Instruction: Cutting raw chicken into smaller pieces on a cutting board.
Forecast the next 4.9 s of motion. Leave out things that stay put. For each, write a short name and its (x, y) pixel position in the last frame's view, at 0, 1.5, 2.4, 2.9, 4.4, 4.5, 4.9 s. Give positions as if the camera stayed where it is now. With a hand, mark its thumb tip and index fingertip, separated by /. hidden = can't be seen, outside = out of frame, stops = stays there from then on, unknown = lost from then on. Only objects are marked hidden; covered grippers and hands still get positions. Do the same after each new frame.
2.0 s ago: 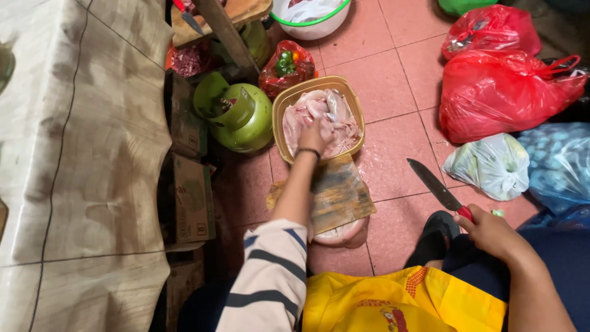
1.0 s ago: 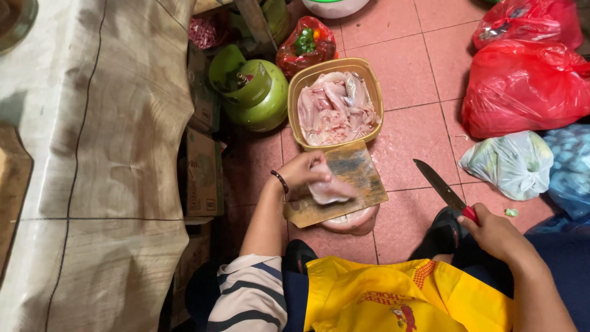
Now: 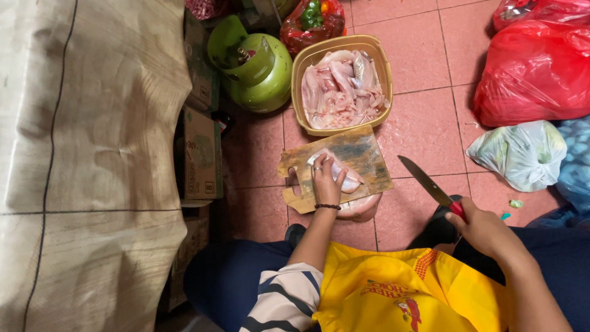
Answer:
red-handled knife: (440, 194) (380, 204) (353, 180) (351, 180) (364, 178) (364, 179) (349, 179)
left hand: (344, 170)/(333, 161) (341, 158)/(338, 145) (344, 165)/(337, 152) (341, 166)/(337, 150) (336, 163)/(337, 158) (336, 162)/(337, 159) (337, 164)/(334, 151)
right hand: (452, 218)/(461, 213) (396, 229)/(404, 226) (365, 206)/(367, 202) (365, 211)/(365, 202) (375, 205)/(381, 203) (374, 204)/(380, 204) (364, 206)/(363, 200)

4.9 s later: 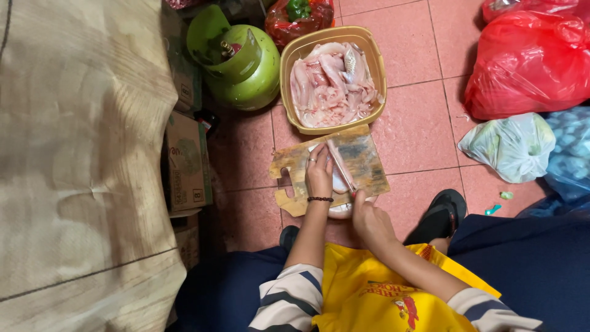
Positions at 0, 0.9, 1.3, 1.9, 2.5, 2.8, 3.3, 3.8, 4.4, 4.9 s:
red-handled knife: (346, 179) (353, 169) (354, 183) (352, 179) (350, 172) (375, 167) (381, 169) (378, 172) (364, 180) (363, 183)
raw chicken fillet: (337, 169) (339, 171) (336, 164) (335, 164) (336, 164) (335, 158) (323, 147) (335, 173) (337, 175) (340, 174)
left hand: (332, 161)/(328, 148) (337, 162)/(331, 148) (347, 174)/(333, 153) (347, 177)/(333, 153) (346, 178)/(332, 153) (355, 189)/(337, 157) (327, 161)/(325, 157) (324, 158)/(317, 157) (335, 159)/(327, 148) (331, 153)/(317, 137)
right hand: (362, 207)/(360, 200) (356, 192)/(362, 192) (377, 218)/(374, 207) (375, 213)/(372, 197) (366, 200)/(366, 190) (382, 198)/(389, 197) (388, 199)/(393, 201) (386, 202)/(392, 204) (374, 209)/(381, 207) (371, 210)/(378, 210)

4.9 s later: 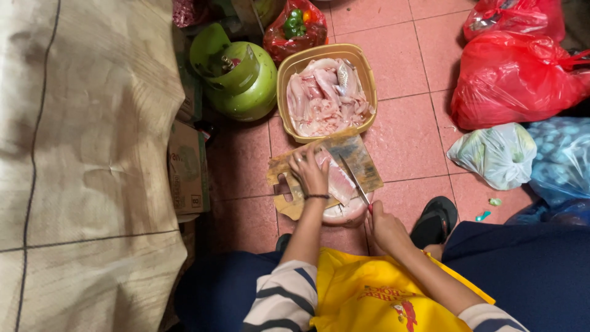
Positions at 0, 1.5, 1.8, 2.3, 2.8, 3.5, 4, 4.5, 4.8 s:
red-handled knife: (360, 188) (342, 169) (346, 156) (350, 180) (353, 178) (348, 172) (358, 175) (349, 172) (354, 176)
left hand: (328, 161)/(315, 144) (335, 170)/(331, 159) (337, 170)/(331, 156) (345, 178)/(333, 158) stops
right hand: (368, 215)/(375, 215) (359, 196)/(357, 190) (359, 177)/(363, 175) (374, 215)/(368, 190) (373, 214)/(375, 194) (369, 206)/(370, 190) (378, 204)/(383, 203) (370, 202)/(373, 197) (378, 206)/(381, 204)

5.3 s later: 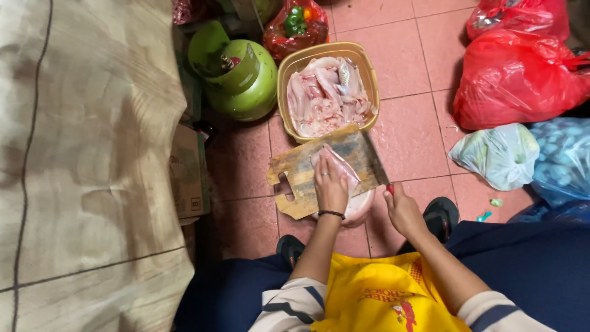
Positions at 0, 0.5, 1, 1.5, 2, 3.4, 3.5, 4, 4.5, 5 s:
red-handled knife: (379, 168) (364, 171) (353, 176) (348, 169) (353, 180) (357, 179) stops
raw chicken fillet: (340, 171) (341, 177) (341, 179) (339, 181) (341, 184) (332, 170) (333, 171) (331, 169) (341, 175) (341, 180)
left hand: (345, 175)/(329, 155) (332, 164)/(323, 154) (332, 162)/(324, 151) (329, 162)/(322, 156) (329, 158)/(325, 157) (350, 182)/(339, 172) (350, 182)/(339, 172) (346, 181)/(335, 173) (336, 162)/(323, 148) (330, 156)/(323, 152)
right hand: (384, 192)/(390, 192) (376, 197)/(380, 197) (369, 203)/(373, 203) (359, 189)/(363, 192) (369, 205)/(374, 207) (374, 206)/(379, 203) (375, 208)/(380, 208) (361, 200)/(367, 200) (371, 201)/(376, 202) (369, 199)/(375, 196)

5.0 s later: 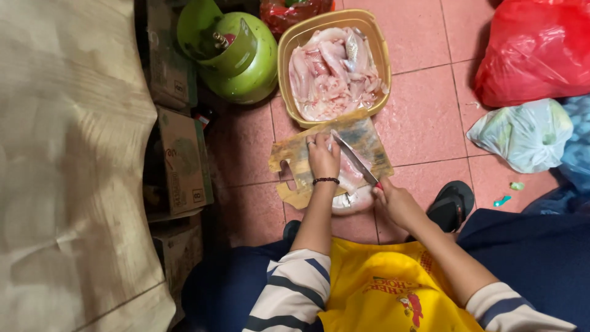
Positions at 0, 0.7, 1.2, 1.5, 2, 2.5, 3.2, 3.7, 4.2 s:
red-handled knife: (360, 166) (359, 162) (347, 149) (360, 167) (357, 166) (363, 181) (366, 171) (365, 177) (363, 167)
raw chicken fillet: (347, 168) (346, 167) (348, 167) (348, 169) (349, 172) (348, 179) (353, 182) (344, 183) (344, 183)
thin strip of raw chicken: hidden hidden hidden hidden hidden (381, 194) (381, 194) (389, 192) (311, 212)
left hand: (335, 144)/(327, 140) (333, 144)/(325, 137) (334, 143)/(327, 138) (335, 145)/(327, 139) (341, 155)/(328, 142) (338, 158)/(327, 145) (345, 154)/(337, 141) (372, 145)/(376, 136) (342, 137)/(337, 132)
right hand: (375, 191)/(381, 188) (370, 185)/(378, 187) (362, 173)/(367, 173) (375, 193)/(382, 193) (372, 193)/(377, 191) (379, 209)/(386, 208) (384, 199)/(387, 192) (389, 206)/(387, 189) (384, 198)/(388, 191)

